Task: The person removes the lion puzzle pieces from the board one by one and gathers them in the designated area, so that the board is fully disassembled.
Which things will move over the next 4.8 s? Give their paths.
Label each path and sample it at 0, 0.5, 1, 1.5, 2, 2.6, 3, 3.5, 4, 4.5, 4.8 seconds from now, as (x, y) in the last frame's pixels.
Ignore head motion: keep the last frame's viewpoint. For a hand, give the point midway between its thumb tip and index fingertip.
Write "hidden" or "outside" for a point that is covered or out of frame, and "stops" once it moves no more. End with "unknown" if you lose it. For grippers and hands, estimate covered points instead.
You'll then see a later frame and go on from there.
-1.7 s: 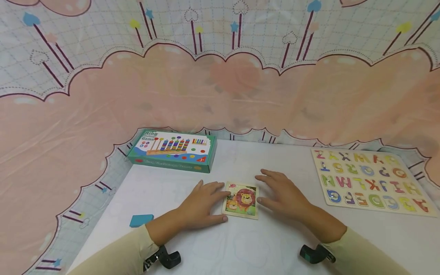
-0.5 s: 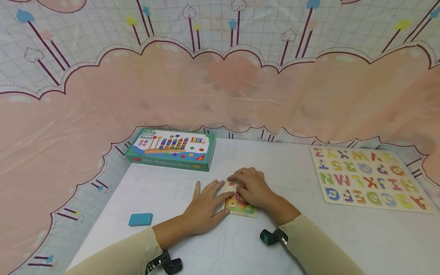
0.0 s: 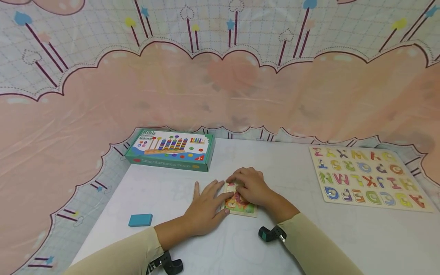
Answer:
cream corner puzzle piece with red mark: (231, 186) (231, 186) (231, 186) (231, 186) (231, 185) (232, 186) (232, 186) (232, 185) (234, 183) (246, 178) (257, 182)
right hand: (227, 184) (227, 186) (226, 187) (226, 187) (226, 186) (227, 185) (227, 186) (227, 185) (227, 181) (239, 177) (251, 179)

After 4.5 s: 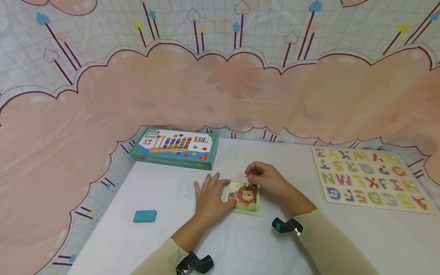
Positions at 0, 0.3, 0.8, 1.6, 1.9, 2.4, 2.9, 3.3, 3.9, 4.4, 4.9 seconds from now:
cream corner puzzle piece with red mark: (248, 177) (260, 182) (267, 187) stops
right hand: (242, 177) (254, 179) (262, 184) (263, 180) (257, 176) (241, 180) (233, 187) stops

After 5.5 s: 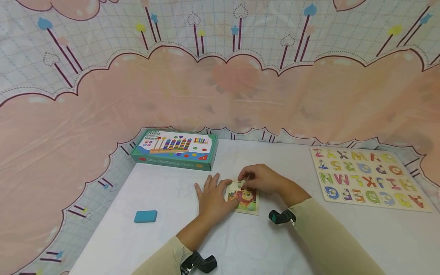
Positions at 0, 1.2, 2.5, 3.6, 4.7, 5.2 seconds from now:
puzzle piece with top of lion mane: (243, 183) (277, 187) (280, 189) hidden hidden hidden
left hand: (230, 190) (231, 189) (231, 188) (240, 188) stops
right hand: (237, 183) (272, 186) (275, 186) (249, 184) (246, 191) (244, 186)

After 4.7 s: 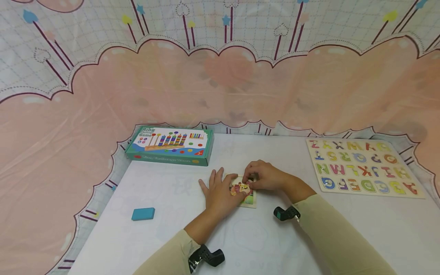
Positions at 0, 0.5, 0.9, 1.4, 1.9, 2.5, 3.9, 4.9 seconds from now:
corner puzzle piece with dark foliage and mane: (250, 180) (249, 179) (248, 178) (249, 179) (250, 179) (269, 178) (294, 185) (293, 185)
right hand: (243, 185) (241, 180) (241, 178) (244, 179) (245, 177) (264, 175) (286, 181) (285, 181)

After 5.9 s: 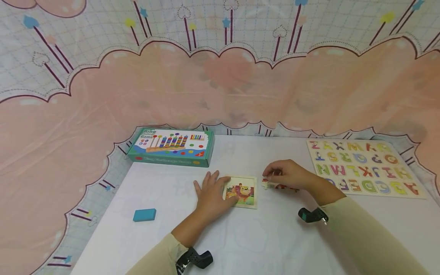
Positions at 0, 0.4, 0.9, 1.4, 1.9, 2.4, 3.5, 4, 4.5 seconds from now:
puzzle piece with green foliage and cub head: (230, 191) (230, 191) (230, 191) (230, 191) (230, 191) (232, 188) (231, 187) (232, 187) (241, 187)
right hand: (261, 178) (248, 179) (234, 182) (228, 185) (229, 187) (229, 186) (225, 186) (226, 185) (236, 185)

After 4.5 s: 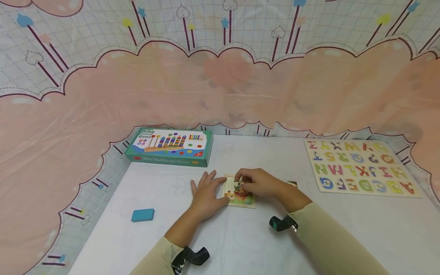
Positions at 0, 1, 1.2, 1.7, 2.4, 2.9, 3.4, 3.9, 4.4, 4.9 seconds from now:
puzzle piece with green foliage and cub head: (239, 187) (261, 191) (263, 193) (264, 195) (264, 195) (264, 197) (264, 197) (264, 197) hidden hidden
right hand: (235, 185) (256, 189) (258, 191) (259, 194) (260, 191) (251, 187) (239, 182) (236, 185) stops

